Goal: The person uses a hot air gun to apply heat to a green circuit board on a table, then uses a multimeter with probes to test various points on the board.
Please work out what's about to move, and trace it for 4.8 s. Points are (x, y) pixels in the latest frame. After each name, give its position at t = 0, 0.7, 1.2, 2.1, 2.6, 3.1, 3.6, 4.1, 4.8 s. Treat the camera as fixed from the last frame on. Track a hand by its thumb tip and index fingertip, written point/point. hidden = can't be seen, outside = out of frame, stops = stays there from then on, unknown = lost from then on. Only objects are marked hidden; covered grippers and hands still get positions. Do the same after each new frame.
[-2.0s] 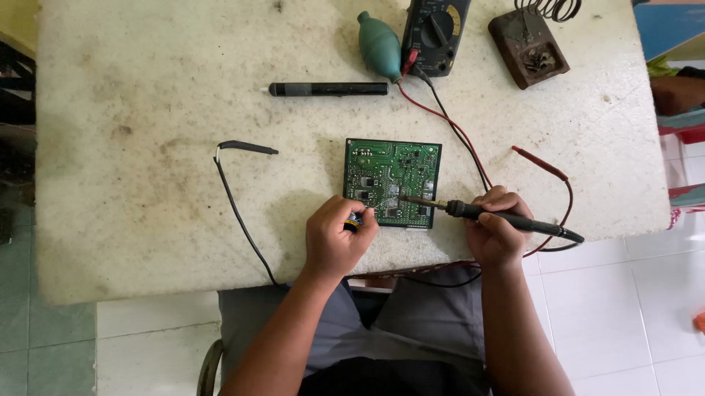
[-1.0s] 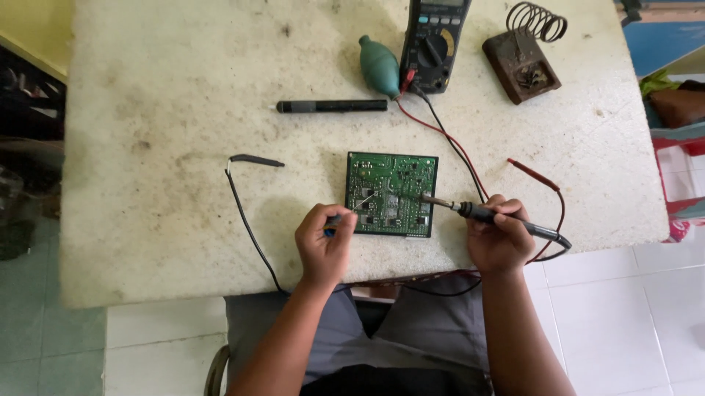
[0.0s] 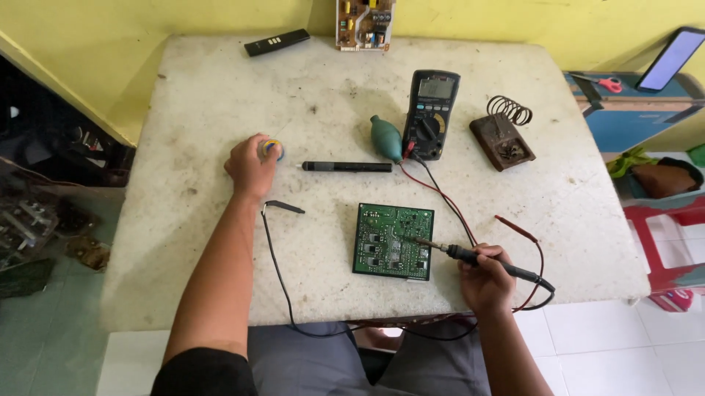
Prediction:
black soldering iron: (476, 257) (594, 172) (540, 122) (530, 125) stops
black desoldering pump: (346, 167) (346, 167) (346, 167) (346, 167) (349, 169) (354, 146) (348, 137) (362, 142) (350, 138)
left hand: (278, 146)/(267, 139) (284, 160)/(270, 142) (283, 159)/(271, 144) (267, 155)/(251, 149) (359, 175)/(360, 156) (368, 147)/(354, 161) (352, 129)/(356, 154) (370, 137)/(360, 159) (352, 143)/(344, 141)
right hand: (479, 261)/(480, 255) (611, 187)/(613, 186) (547, 121)/(557, 121) (471, 225)/(481, 218) (460, 252)/(468, 247) (458, 252)/(460, 249) (439, 249)/(442, 240) (446, 248)/(448, 259) (451, 250)/(452, 260)

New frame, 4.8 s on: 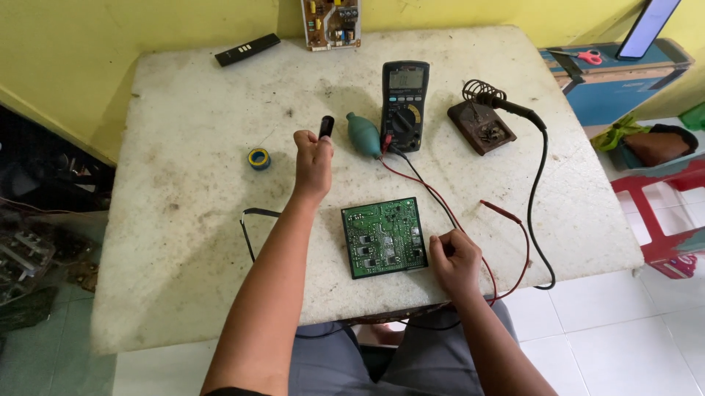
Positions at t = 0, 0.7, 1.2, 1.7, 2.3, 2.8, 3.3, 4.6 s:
black soldering iron: (507, 106) (507, 106) (499, 103) (511, 99) (628, 192) (460, 280) (431, 257) (434, 294)
black desoldering pump: (324, 136) (290, 155) (303, 164) (304, 169) (300, 174) (286, 290) (294, 306) (296, 308)
left hand: (325, 141)/(318, 139) (304, 154)/(301, 161) (313, 163)/(309, 170) (316, 169)/(310, 171) (309, 178)/(309, 183) (299, 285)/(300, 277) (294, 308)/(303, 293) (300, 306)/(305, 294)
right hand: (436, 238)/(438, 249) (474, 222)/(479, 225) (507, 99)/(509, 110) (541, 91)/(540, 95) (643, 209)/(652, 207) (475, 286)/(468, 268) (438, 262)/(431, 254) (418, 290)/(422, 288)

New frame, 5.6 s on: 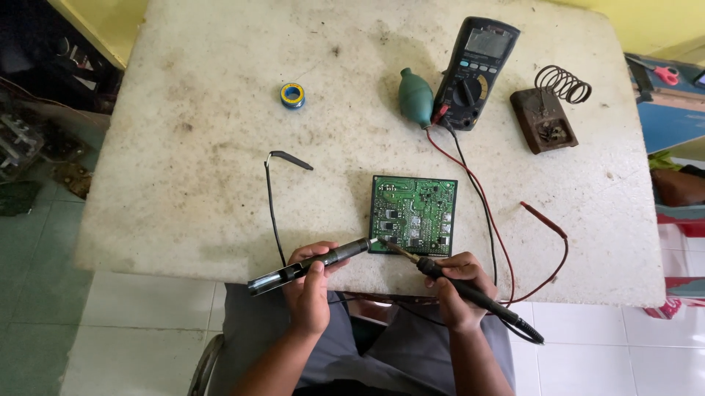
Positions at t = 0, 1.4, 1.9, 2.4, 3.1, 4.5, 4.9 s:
black desoldering pump: (308, 265) (287, 265) (319, 251) (318, 240) (294, 239) (328, 233) (299, 245)
left hand: (318, 264)/(325, 253) (301, 273)/(315, 271) (315, 255)/(336, 262) (323, 243)/(318, 237) (310, 242)/(312, 234) (342, 236)/(343, 229) (316, 248)/(316, 247)

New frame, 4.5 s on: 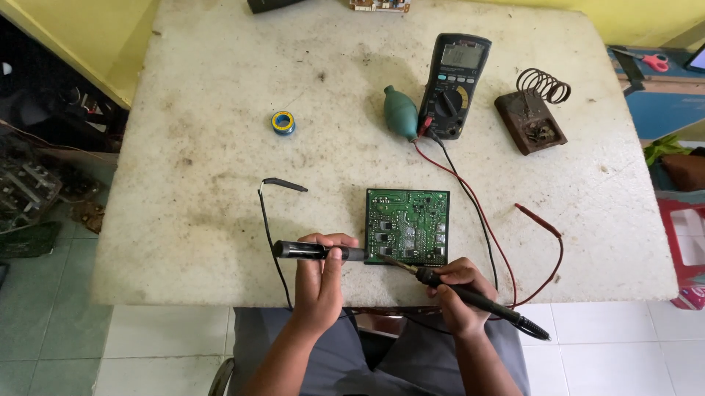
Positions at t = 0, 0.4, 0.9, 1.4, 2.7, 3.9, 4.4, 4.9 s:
black desoldering pump: (321, 252) (293, 265) (294, 278) (311, 259) (285, 264) (316, 254) (321, 252) (315, 261)
left hand: (335, 254)/(336, 246) (309, 267)/(309, 266) (271, 290)/(310, 292) (315, 259)/(319, 256) (296, 265)/(301, 255) (333, 255)/(334, 249) (337, 252)/(337, 248) (335, 263)/(338, 256)
right hand: (439, 285)/(444, 285) (444, 287)/(447, 285) (444, 287)/(446, 284) (445, 287)/(447, 284) (447, 277)/(448, 271) (439, 277)/(441, 278) stops

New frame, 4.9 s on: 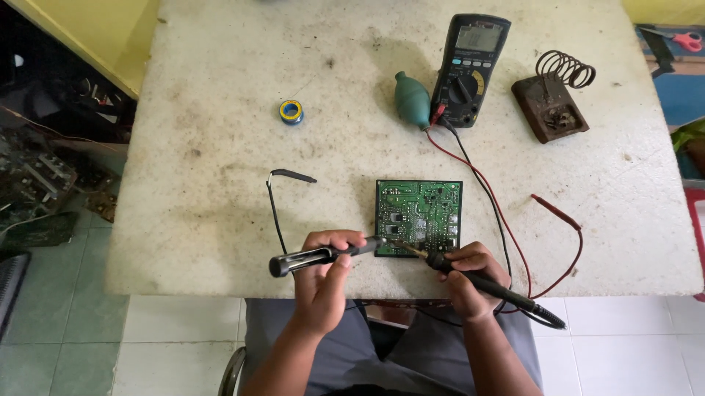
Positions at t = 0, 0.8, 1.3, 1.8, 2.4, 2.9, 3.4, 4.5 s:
black soldering iron: (468, 277) (475, 274) (475, 273) (490, 274) (491, 284) stops
black desoldering pump: (325, 254) (311, 268) (304, 257) (306, 262) (299, 265) (298, 266) (364, 254) (307, 260)
left hand: (345, 256)/(348, 249) (304, 273)/(326, 281) (307, 252)/(323, 270) (326, 261)/(328, 266) (323, 264)/(323, 260) (323, 264)/(318, 258) (386, 258)/(384, 252) (333, 258)/(332, 262)
right hand: (453, 271)/(455, 271) (464, 271)/(462, 266) (465, 270)/(464, 266) (482, 272)/(481, 265) (477, 279)/(480, 276) stops

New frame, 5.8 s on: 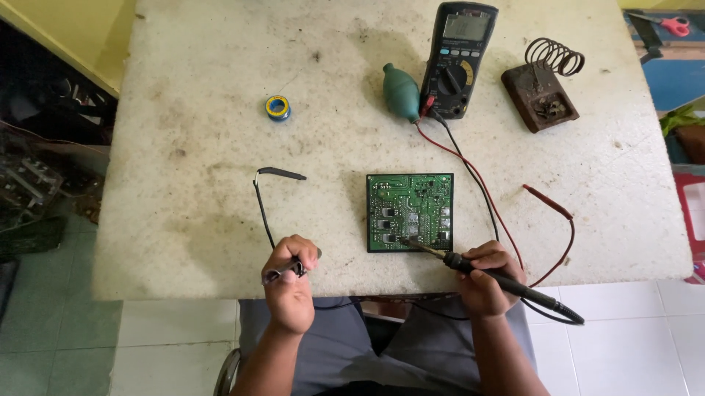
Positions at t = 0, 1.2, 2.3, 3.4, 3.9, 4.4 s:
black soldering iron: (485, 275) (467, 275) (468, 274) (475, 275) (477, 275) (480, 271)
black desoldering pump: (291, 268) (310, 254) (343, 234) (292, 268) (315, 268) (301, 263)
left hand: (289, 269)/(309, 269) (329, 249)/(320, 246) (368, 229)/(359, 230) (288, 269)/(316, 277) (323, 275)/(322, 260) (321, 271)/(320, 264)
right hand: (476, 272)/(475, 268) (457, 267)/(463, 269) (453, 269)/(461, 264) (467, 271)/(470, 267) (469, 271)/(470, 267) (474, 269)/(476, 263)

